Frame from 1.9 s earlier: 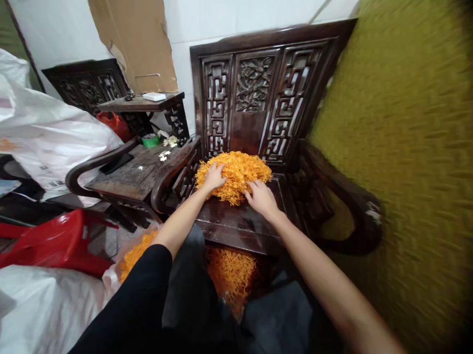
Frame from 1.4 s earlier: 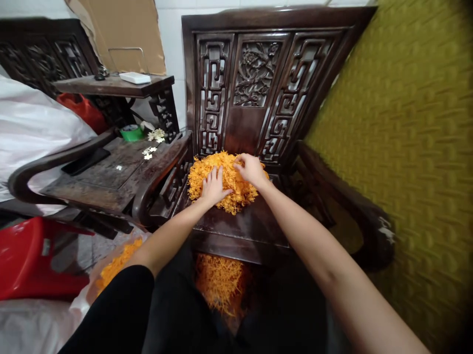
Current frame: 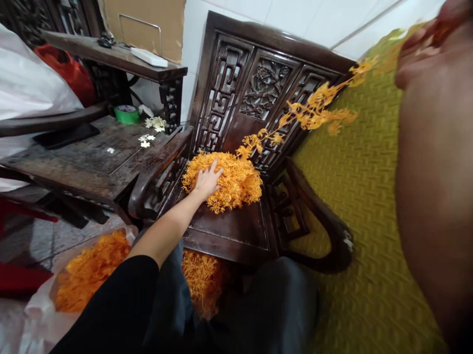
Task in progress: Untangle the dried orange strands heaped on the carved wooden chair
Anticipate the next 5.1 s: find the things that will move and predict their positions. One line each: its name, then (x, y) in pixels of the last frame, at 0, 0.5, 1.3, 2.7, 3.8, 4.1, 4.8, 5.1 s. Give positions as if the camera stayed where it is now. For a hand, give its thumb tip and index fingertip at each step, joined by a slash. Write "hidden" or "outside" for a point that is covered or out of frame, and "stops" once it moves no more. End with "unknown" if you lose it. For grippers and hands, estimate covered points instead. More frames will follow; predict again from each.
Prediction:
branching orange sprig: (296, 136) (297, 165) (248, 208) (240, 220) (238, 211) (243, 205) (244, 215) (238, 218)
handful of small orange florets: hidden hidden hidden (260, 206) (279, 203) (277, 203) (273, 202) (271, 202)
left hand: (220, 187)/(222, 171) (224, 186)/(216, 189) (245, 204)/(244, 193) (246, 221)/(238, 224) (240, 195)/(235, 198) (247, 200)/(240, 192) (242, 221)/(240, 196) (236, 225)/(239, 195)

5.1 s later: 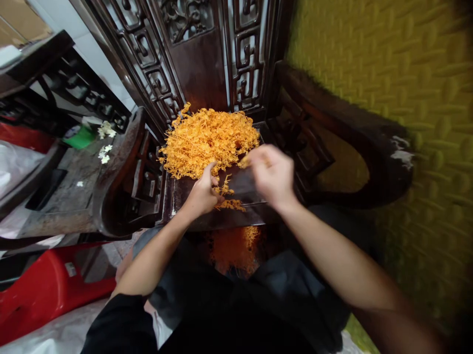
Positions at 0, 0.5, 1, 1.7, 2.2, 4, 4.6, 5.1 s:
branching orange sprig: (225, 193) (222, 179) (223, 182) (188, 167) (214, 180) (223, 188) (212, 193) (218, 200)
handful of small orange florets: (245, 161) (247, 171) (250, 173) (253, 176) (236, 186) (271, 161) (257, 171) (243, 179)
left hand: (225, 201)/(218, 165) (217, 167)/(202, 159) (224, 176)/(213, 161) (191, 153)/(184, 162) (207, 160)/(201, 169) (224, 185)/(221, 185) (213, 167)/(211, 176) (225, 185)/(207, 184)
right hand: (253, 154)/(248, 164) (233, 167)/(230, 170) (228, 176)/(234, 181) (239, 184)/(239, 176) (218, 190)/(218, 168) (254, 153)/(268, 158) (241, 165)/(235, 160) (226, 178)/(229, 179)

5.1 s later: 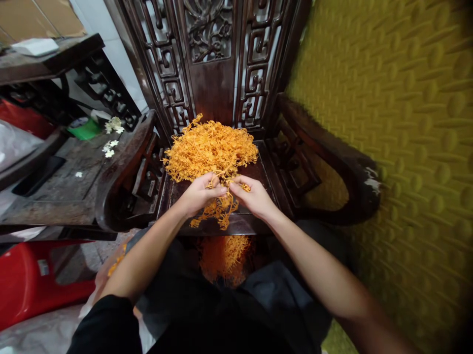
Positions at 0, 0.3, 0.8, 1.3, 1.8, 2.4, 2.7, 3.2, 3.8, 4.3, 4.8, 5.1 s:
branching orange sprig: (221, 204) (219, 203) (219, 206) (219, 196) (210, 188) (225, 203) (214, 192) (217, 185) (210, 178) (187, 164) (220, 188) (228, 191)
handful of small orange florets: (245, 187) (272, 178) (283, 166) (247, 195) (269, 181) (248, 189) (275, 181) (244, 202) (239, 197) (228, 210) (251, 193) (257, 195)
left hand: (230, 190)/(212, 187) (224, 188)/(206, 184) (224, 190)/(207, 187) (225, 179)/(209, 184) (211, 170)/(205, 166) (232, 189)/(225, 189) (217, 176)/(209, 182) (221, 171)/(215, 174) (212, 171)/(208, 178) (202, 161)/(192, 167) (208, 179)/(211, 173) (221, 184)/(206, 181)
right hand: (230, 183)/(232, 185) (261, 162)/(264, 169) (273, 161)/(274, 167) (233, 190)/(228, 178) (259, 176)/(254, 169) (239, 180)/(239, 188) (281, 168)/(279, 178) (235, 180)/(229, 189) (225, 195)/(227, 198) (217, 210)/(223, 219) (245, 184)/(238, 174) (249, 185)/(252, 186)

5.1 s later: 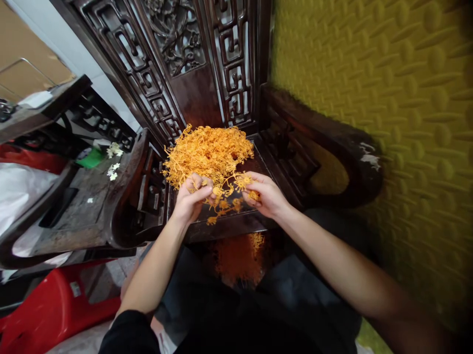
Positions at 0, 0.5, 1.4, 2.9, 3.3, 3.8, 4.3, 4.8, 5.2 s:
branching orange sprig: (221, 195) (211, 206) (221, 203) (224, 233) (195, 278) (221, 226) (205, 220) (201, 231) (205, 217)
handful of small orange florets: (251, 194) (258, 183) hidden (278, 205) (256, 248) (250, 191) (247, 160) (231, 185) (233, 173)
left hand: (211, 189)/(198, 189) (215, 183)/(203, 188) (226, 188)/(217, 193) (175, 253)/(194, 227) (199, 217)/(206, 204) (211, 173)/(215, 181) (209, 181)/(211, 190) (215, 193)/(223, 196) (202, 179)/(206, 175)
right hand: (241, 185)/(244, 185) (245, 170)/(247, 170) (239, 170)/(241, 184) (249, 201)/(248, 203) (222, 254)/(220, 225) (214, 153)/(219, 163) (238, 141)/(246, 146) (215, 172)/(212, 174) (221, 157)/(224, 160)

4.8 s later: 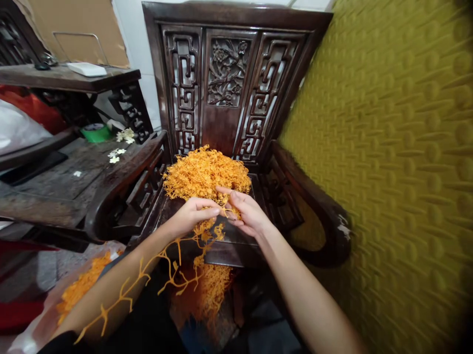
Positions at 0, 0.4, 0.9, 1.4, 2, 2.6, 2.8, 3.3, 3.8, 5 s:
branching orange sprig: (194, 244) (199, 231) (203, 228) (211, 204) (212, 219) (211, 207) (214, 205) (231, 202) (215, 226) (200, 210)
handful of small orange florets: (235, 210) (239, 200) (222, 201) (250, 194) (228, 204) (255, 193) (230, 209) (266, 192) (241, 209) (258, 208)
left hand: (221, 212)/(225, 217) (210, 195)/(212, 192) (213, 191)/(209, 194) (207, 195)/(203, 192) (214, 206)/(215, 192) (210, 199)/(207, 191) (213, 199)/(209, 187) (216, 205)/(213, 201) (217, 204)/(215, 208) (196, 202)/(205, 177)
right hand: (227, 194)/(220, 194) (235, 183)/(234, 186) (211, 196)/(211, 193) (249, 177)/(250, 182) (215, 204)/(213, 195) (245, 186)/(243, 184) (215, 207)/(212, 202) (255, 187)/(261, 185) (235, 197)/(234, 203) (246, 201)/(245, 186)

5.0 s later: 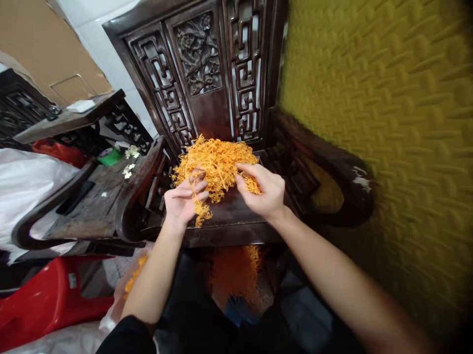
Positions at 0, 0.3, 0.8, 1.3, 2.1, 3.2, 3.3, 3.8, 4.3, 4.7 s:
branching orange sprig: (200, 200) (208, 203) (215, 221) (213, 205) (206, 204) (208, 189) (212, 195) (206, 203) (214, 193) (230, 196)
handful of small orange florets: (251, 184) (235, 195) (235, 213) (232, 204) (227, 190) (239, 190) (241, 188) (268, 155) (240, 170) (276, 150)
left hand: (194, 193)/(198, 168) (207, 197)/(211, 177) (217, 191)/(216, 183) (218, 197)/(219, 196) (205, 181)/(198, 179) (200, 176)/(194, 172) (214, 184)/(208, 180) (213, 188)/(207, 187) (225, 198)/(229, 200) (226, 209)/(225, 212)
right hand: (239, 180)/(234, 166) (230, 190)/(216, 179) (215, 194)/(217, 207) (207, 207)/(212, 211) (211, 192)/(213, 187) (226, 186)/(222, 185) (231, 175)/(226, 177) (267, 145)/(266, 158) (226, 164)/(223, 164) (267, 140)/(265, 149)

